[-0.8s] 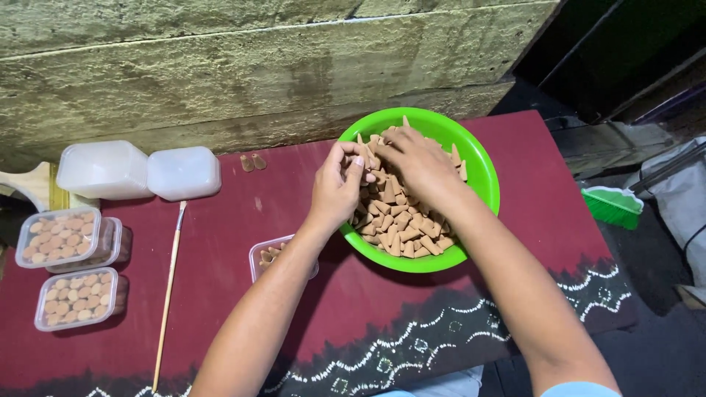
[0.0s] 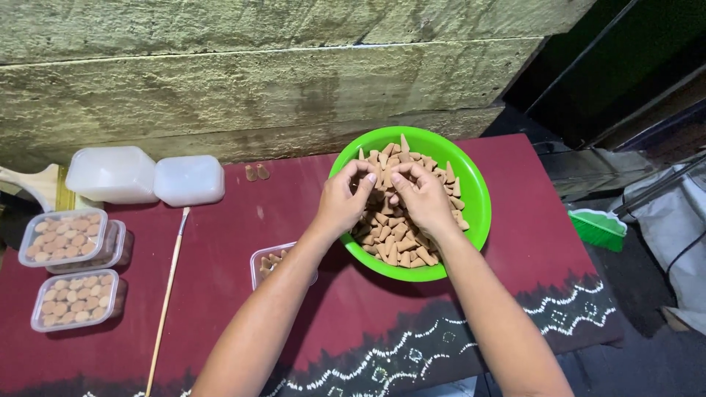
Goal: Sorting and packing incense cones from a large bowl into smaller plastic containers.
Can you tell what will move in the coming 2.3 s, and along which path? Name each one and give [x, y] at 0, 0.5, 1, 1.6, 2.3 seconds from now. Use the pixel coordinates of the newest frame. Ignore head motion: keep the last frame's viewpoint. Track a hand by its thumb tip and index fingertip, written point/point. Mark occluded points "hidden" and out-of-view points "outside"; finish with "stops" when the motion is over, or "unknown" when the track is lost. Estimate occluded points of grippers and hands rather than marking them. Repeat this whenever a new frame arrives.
left hand: [373, 174]/[377, 170] [360, 170]/[364, 165] [354, 169]/[359, 164] [362, 171]/[366, 167] [369, 177]/[371, 176]
right hand: [394, 172]/[389, 167] [421, 170]/[422, 151] [412, 203]/[403, 188] [392, 260]/[384, 245] [408, 253]/[404, 246]

